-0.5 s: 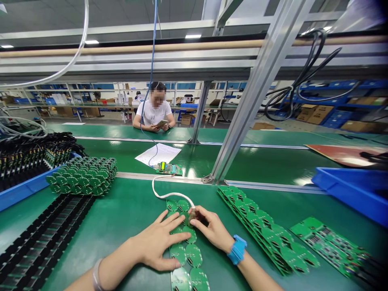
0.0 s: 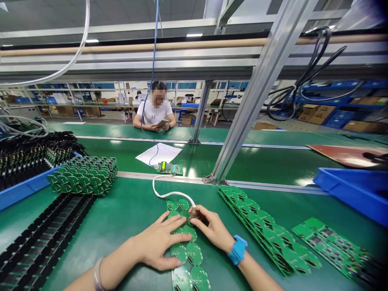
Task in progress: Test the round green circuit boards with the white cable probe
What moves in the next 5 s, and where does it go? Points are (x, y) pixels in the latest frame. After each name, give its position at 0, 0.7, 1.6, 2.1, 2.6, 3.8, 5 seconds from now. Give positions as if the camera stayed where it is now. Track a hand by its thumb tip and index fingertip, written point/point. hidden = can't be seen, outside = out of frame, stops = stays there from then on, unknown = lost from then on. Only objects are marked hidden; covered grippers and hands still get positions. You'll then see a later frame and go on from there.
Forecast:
panel of round green circuit boards: (185, 244) (185, 244) (184, 244) (184, 244) (182, 238) (181, 234) (179, 231)
right hand: (191, 218)/(190, 215) (190, 217)/(189, 215) (190, 217)/(189, 215) (190, 217)/(189, 216) (191, 220)/(191, 217) (188, 226)/(191, 226) (186, 223)/(186, 221)

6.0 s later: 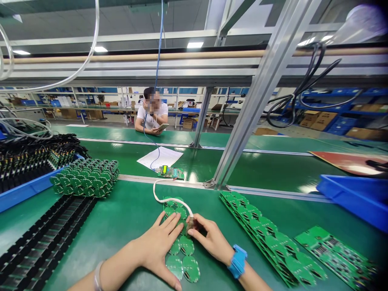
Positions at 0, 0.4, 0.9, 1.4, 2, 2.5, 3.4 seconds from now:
white cable probe: (190, 220) (190, 221) (195, 233) (195, 239) stops
right hand: (187, 228)/(188, 227) (187, 228)/(189, 229) (189, 250)/(194, 242) (189, 253)/(194, 249) (188, 252)/(191, 246) stops

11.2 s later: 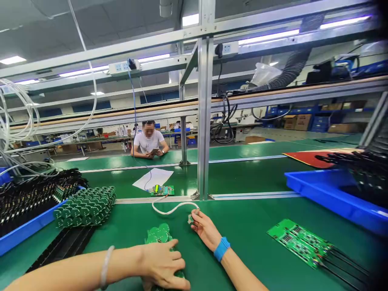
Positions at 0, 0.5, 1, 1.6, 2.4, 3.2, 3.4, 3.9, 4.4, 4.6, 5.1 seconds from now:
white cable probe: (192, 217) (186, 223) (181, 233) (180, 230) (186, 222) (179, 220) (179, 221) (177, 222) stops
stack of round green circuit board panels: (164, 257) (172, 263) (173, 264) (173, 259) (184, 260) (185, 260) (185, 261) (183, 260) (183, 259) (183, 257) (181, 255)
left hand: (161, 290)/outside outside/(163, 232) outside/(161, 234) outside/(163, 228) (178, 283)/(173, 229) (179, 279)/(179, 243) (180, 280)/(179, 245) outside/(179, 245) outside/(180, 245) outside/(179, 242) outside/(182, 248)
right hand: (191, 213)/(192, 212) (184, 219)/(186, 218) (177, 230)/(181, 233) (177, 226)/(181, 227) (181, 220)/(183, 219) (175, 224)/(172, 219) (176, 226)/(171, 218) stops

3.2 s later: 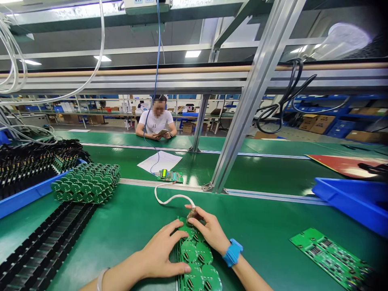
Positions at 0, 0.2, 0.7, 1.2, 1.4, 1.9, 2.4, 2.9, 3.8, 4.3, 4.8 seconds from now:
white cable probe: (192, 213) (191, 213) (189, 213) (189, 213) (188, 212) (188, 210) (188, 209) (188, 209) (194, 216) (194, 220) (193, 222)
left hand: (190, 276)/(189, 236) (190, 277)/(189, 237) outside/(190, 238) outside/(190, 237) outside/(189, 235) outside/(193, 243) outside/(194, 243) (188, 279)/(189, 240) (187, 275)/(185, 234) (187, 276)/(186, 233) (187, 290)/(188, 231)
right hand: (188, 217)/(183, 209) (188, 218)/(182, 208) (188, 218)/(181, 208) (187, 217)/(180, 207) (186, 215)/(180, 205) (186, 215)/(181, 205) (186, 215)/(183, 209) (186, 215)/(184, 210) (191, 220)/(191, 218) (189, 228)/(192, 227) (189, 230)/(191, 230)

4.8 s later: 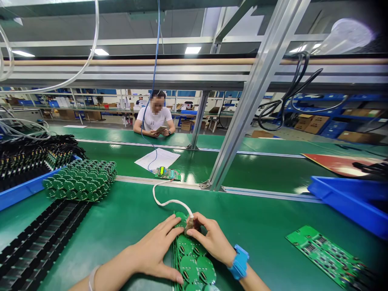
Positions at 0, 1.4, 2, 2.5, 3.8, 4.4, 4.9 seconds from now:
white cable probe: (190, 221) (190, 220) (190, 221) (189, 221) (196, 239) (196, 243) (196, 243)
stack of round green circuit board panels: (192, 253) (192, 253) (191, 251) (191, 254) (195, 264) stops
left hand: (183, 290)/(185, 230) (179, 258)/(186, 252) (179, 259)/(185, 251) (179, 252)/(185, 251) (185, 251)/(185, 251) (186, 252)/(185, 251) (194, 282)/(185, 250)
right hand: (186, 228)/(188, 228) (186, 228)/(188, 228) (186, 228)/(187, 229) (185, 228)/(188, 230) (191, 249)/(194, 248) (190, 251)/(194, 253) (190, 251)/(194, 253)

